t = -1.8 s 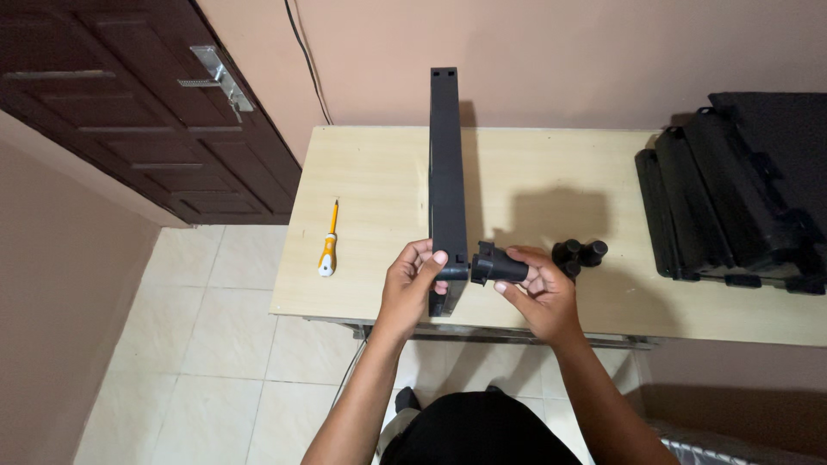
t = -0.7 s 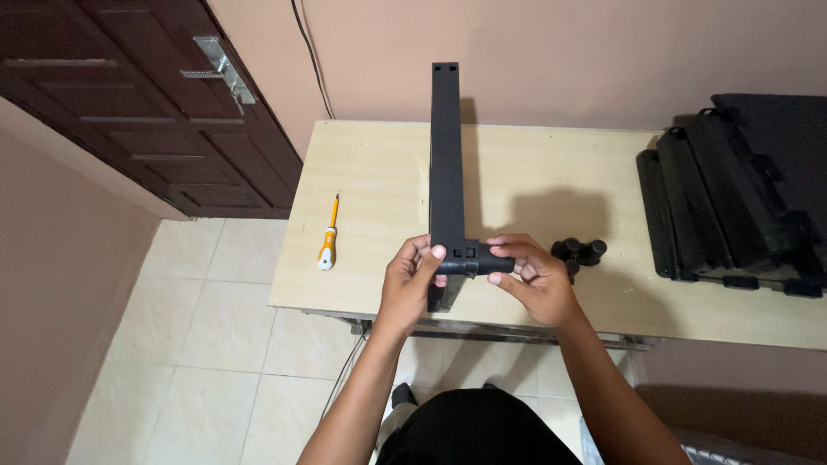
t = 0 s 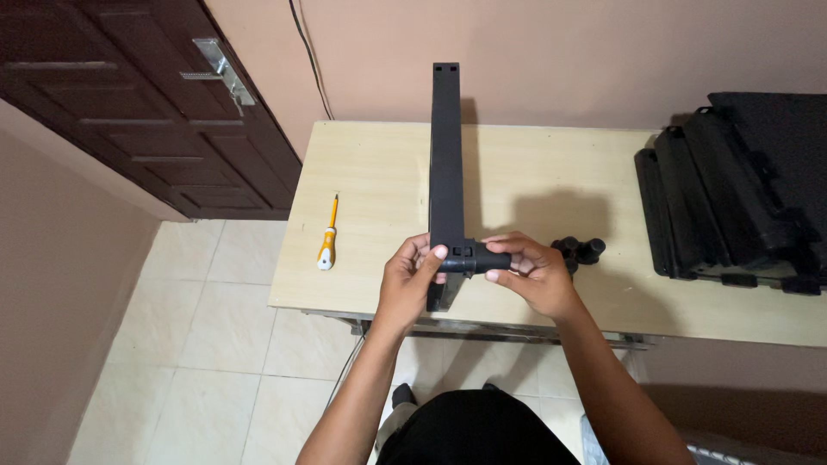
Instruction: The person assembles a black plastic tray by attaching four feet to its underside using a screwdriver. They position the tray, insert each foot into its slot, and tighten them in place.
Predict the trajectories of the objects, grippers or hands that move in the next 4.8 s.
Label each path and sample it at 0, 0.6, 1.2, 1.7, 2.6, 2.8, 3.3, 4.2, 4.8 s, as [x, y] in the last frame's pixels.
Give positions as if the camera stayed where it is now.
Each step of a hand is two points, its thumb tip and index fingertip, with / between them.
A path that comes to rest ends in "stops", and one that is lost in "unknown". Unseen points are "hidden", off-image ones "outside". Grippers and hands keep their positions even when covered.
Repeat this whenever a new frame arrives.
left hand: [441, 249]/[443, 237] [466, 265]/[420, 208] [472, 270]/[421, 209] [471, 267]/[419, 206] [470, 263]/[419, 205] [456, 220]/[414, 176] [443, 186]/[438, 196] [443, 186]/[442, 190] [443, 186]/[442, 190]
right hand: [490, 274]/[488, 248] [475, 278]/[474, 244] [472, 278]/[467, 247] [471, 279]/[469, 242] [467, 276]/[467, 239] [469, 282]/[471, 242] [475, 273]/[483, 259] stops

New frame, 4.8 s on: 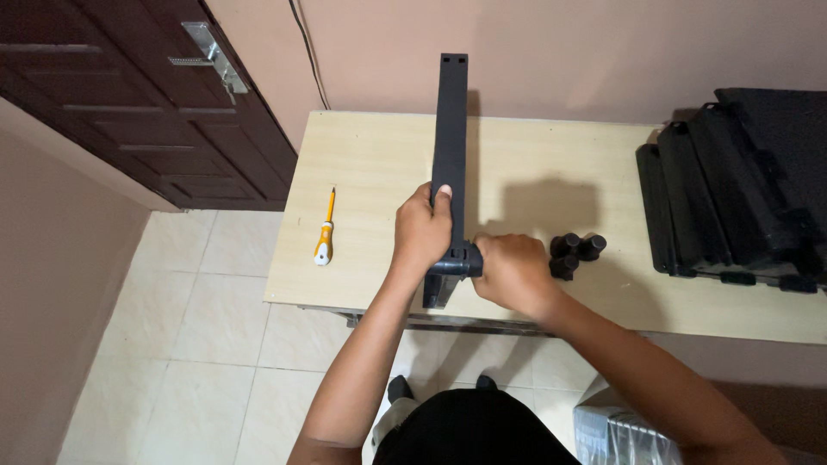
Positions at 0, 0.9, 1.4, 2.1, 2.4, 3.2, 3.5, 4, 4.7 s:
left hand: [444, 186]/[444, 189] [446, 186]/[442, 188] [444, 187]/[444, 188] [444, 186]/[444, 187] [444, 186]/[444, 187] [443, 186]/[443, 188] [444, 186]/[441, 187] [442, 187]/[439, 185] [468, 270]/[420, 228]
right hand: [479, 268]/[485, 260] [482, 273]/[485, 261] [481, 271]/[483, 261] [481, 268]/[480, 261] [480, 266]/[482, 256] [482, 271]/[479, 258] [482, 272]/[479, 263] [477, 271]/[470, 250] [462, 260]/[429, 219]

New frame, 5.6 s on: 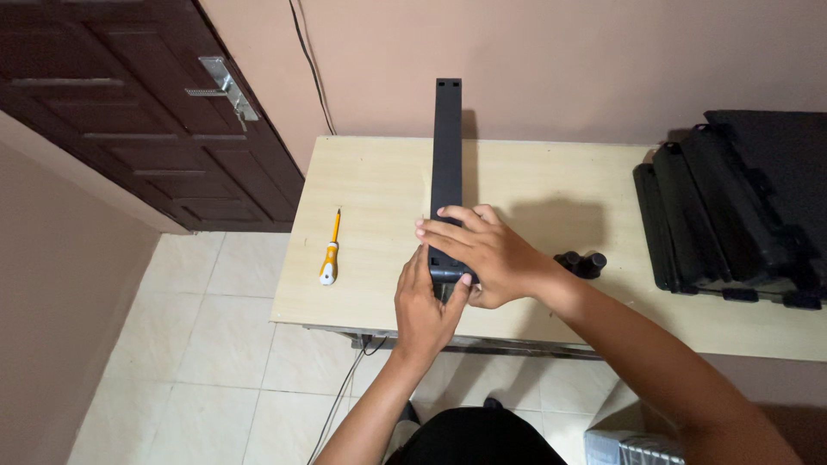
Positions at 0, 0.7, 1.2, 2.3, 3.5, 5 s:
black plastic tray: [447, 194] [447, 195] [448, 196] [452, 199] [463, 188] [470, 182]
black plastic foot: [470, 271] [474, 271] [474, 271] [486, 259] [474, 287] [481, 291]
left hand: [467, 279]/[425, 238] [469, 279]/[427, 238] [468, 279]/[427, 243] [439, 116]/[440, 133] [461, 124]/[467, 111] [462, 257]/[457, 231]
right hand: [466, 282]/[424, 235] [474, 293]/[426, 239] [468, 296]/[431, 246] [516, 258]/[505, 250] [483, 293]/[481, 278] [494, 307]/[500, 289]

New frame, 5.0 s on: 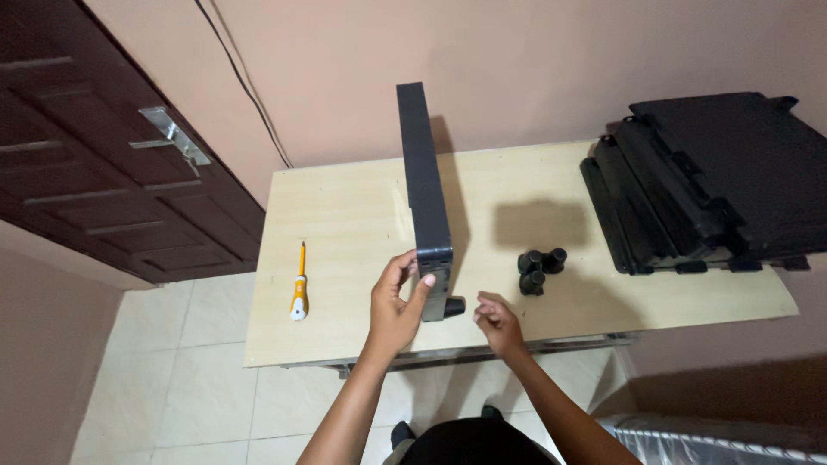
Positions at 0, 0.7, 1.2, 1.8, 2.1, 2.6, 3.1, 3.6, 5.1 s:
black plastic foot: [531, 282] [534, 277] [520, 275] [495, 247] [486, 247] [470, 250] [459, 249] [449, 253] [461, 241]
left hand: [430, 275]/[421, 251] [445, 271]/[420, 244] [445, 270]/[416, 240] [443, 268]/[408, 236] [442, 268]/[406, 235] [445, 274]/[409, 239] [447, 273]/[412, 238] [448, 266]/[400, 224] [443, 256]/[395, 219]
right hand: [475, 316]/[477, 297] [524, 282]/[539, 263] [529, 269]/[531, 260] [515, 244]/[506, 235] [509, 236]/[490, 235] [495, 246]/[481, 232] [481, 257]/[481, 230] [476, 254]/[472, 230] [471, 249]/[462, 228]

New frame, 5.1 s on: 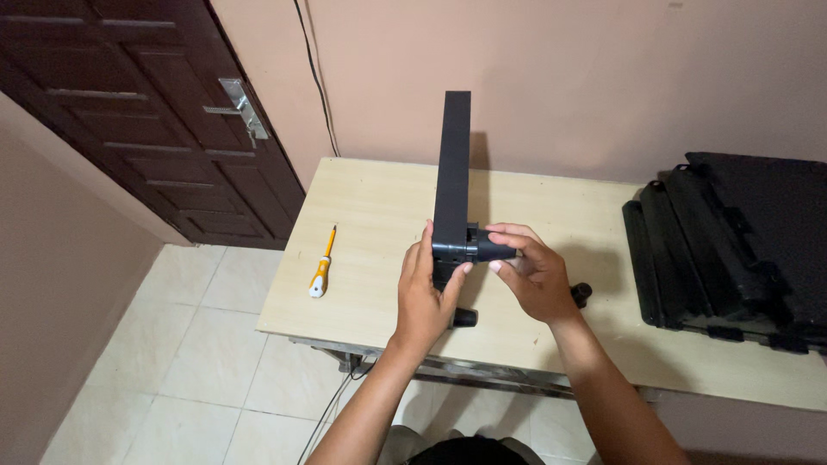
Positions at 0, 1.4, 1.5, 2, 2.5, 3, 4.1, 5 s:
left hand: [466, 266]/[427, 219] [471, 261]/[433, 226] [471, 260]/[433, 225] [470, 262]/[435, 224] [476, 279]/[461, 221] [473, 274]/[459, 231] stops
right hand: [495, 267]/[492, 244] [492, 271]/[485, 245] [491, 270]/[485, 246] [489, 268]/[484, 243] [484, 270]/[491, 247] [483, 265]/[488, 242] stops

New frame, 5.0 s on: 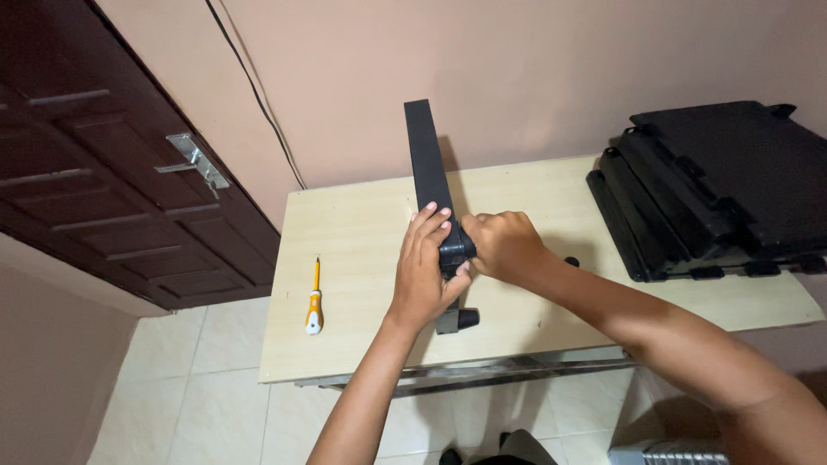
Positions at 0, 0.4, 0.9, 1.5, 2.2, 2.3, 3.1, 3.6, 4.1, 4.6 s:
black plastic foot: [468, 318] [467, 316] [467, 314] [466, 316] [472, 313] [473, 313] [477, 313] [479, 312] stops
right hand: [472, 255]/[474, 233] [473, 252]/[475, 231] [471, 251]/[475, 232] [473, 255]/[472, 232] [474, 253]/[476, 231] [474, 251]/[477, 232] [480, 247]/[477, 230] [481, 253]/[477, 232] [478, 255]/[477, 231] [504, 257]/[479, 200]

